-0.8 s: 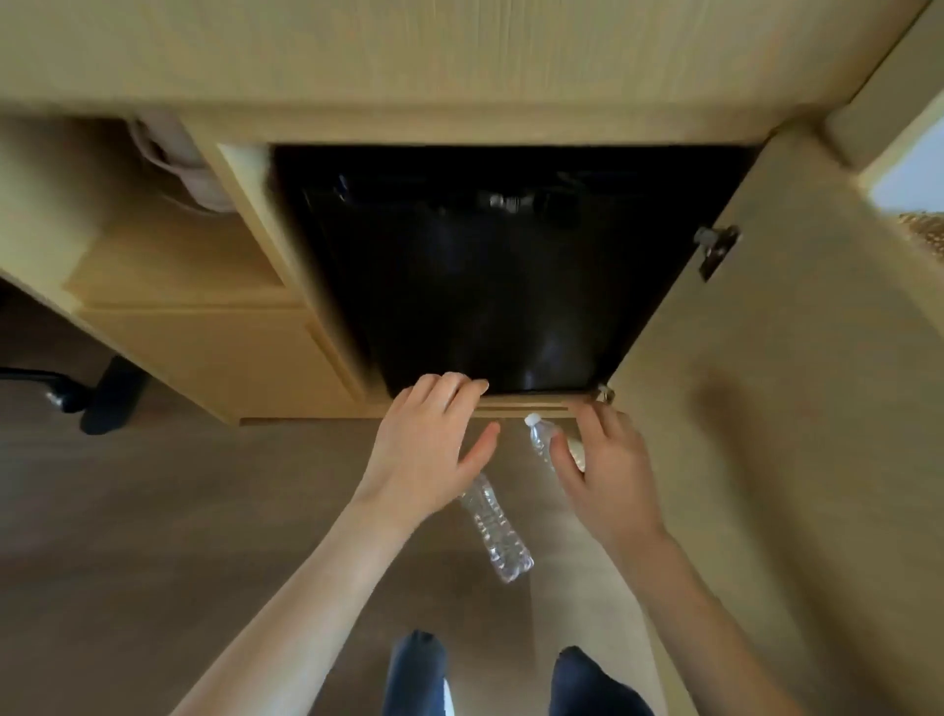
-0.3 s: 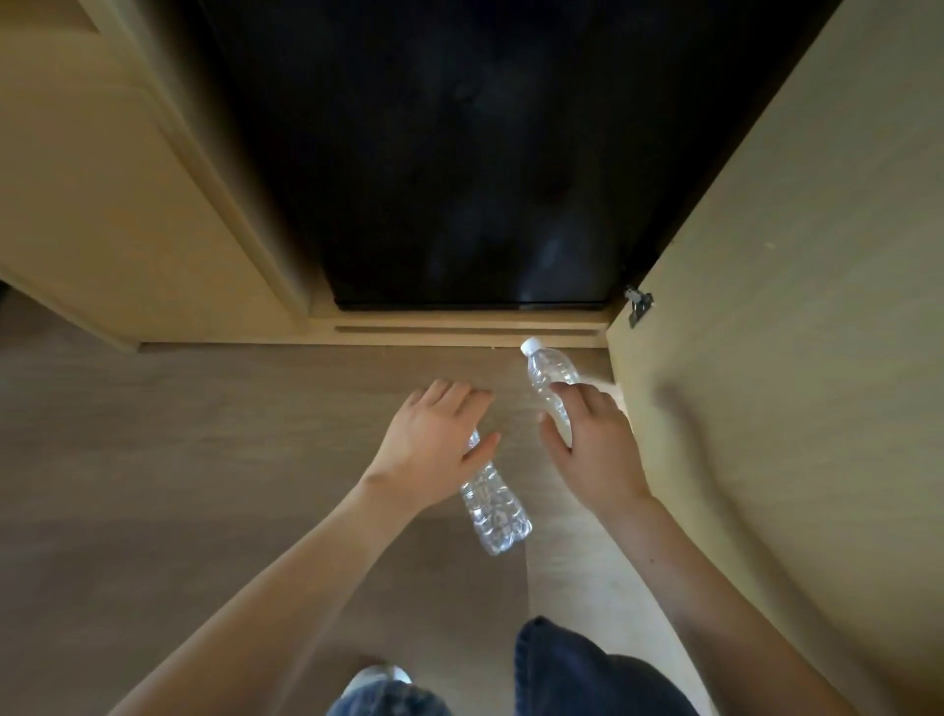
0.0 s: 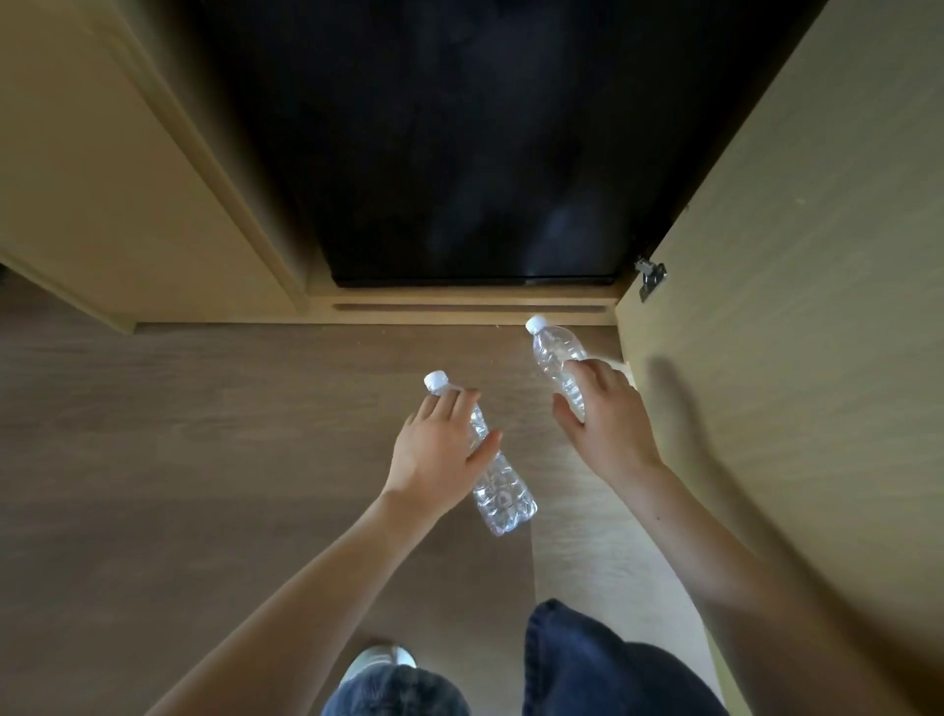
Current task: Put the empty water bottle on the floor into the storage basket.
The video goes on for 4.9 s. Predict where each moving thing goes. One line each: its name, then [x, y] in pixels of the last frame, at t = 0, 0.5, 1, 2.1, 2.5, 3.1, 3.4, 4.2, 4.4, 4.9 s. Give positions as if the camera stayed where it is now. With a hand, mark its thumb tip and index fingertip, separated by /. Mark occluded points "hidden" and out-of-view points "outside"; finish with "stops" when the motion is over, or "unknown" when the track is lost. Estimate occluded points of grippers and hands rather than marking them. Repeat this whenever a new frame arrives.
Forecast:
clear empty plastic water bottle: [481, 456] [478, 453] [474, 403] hidden hidden hidden hidden hidden hidden hidden
clear empty plastic water bottle: [574, 382] [577, 383] [554, 375] hidden hidden hidden hidden hidden hidden hidden
left hand: [493, 434]/[477, 401] [495, 446]/[451, 454] [498, 419]/[464, 412] unknown
right hand: [561, 403]/[569, 371] [562, 411]/[576, 363] [536, 408]/[567, 358] unknown

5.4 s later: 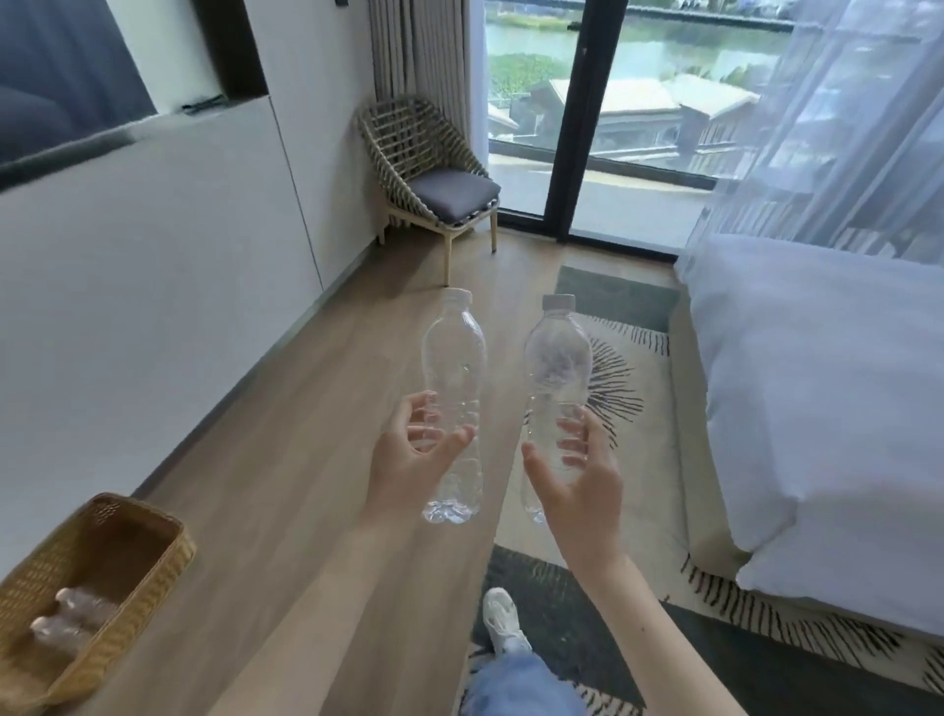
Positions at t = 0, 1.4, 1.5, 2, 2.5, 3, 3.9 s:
clear empty plastic water bottle: [453, 407] outside outside outside [45, 566] [96, 571] [109, 573]
clear empty plastic water bottle: [555, 409] outside outside outside [73, 530] [111, 546] [126, 551]
left hand: [472, 428]/[442, 393] outside outside outside [55, 558]/[37, 571] [103, 565]/[88, 578] [115, 568]/[100, 581]
right hand: [522, 446]/[567, 410] outside outside outside [77, 544]/[77, 529] [112, 561]/[117, 545] [125, 561]/[128, 543]

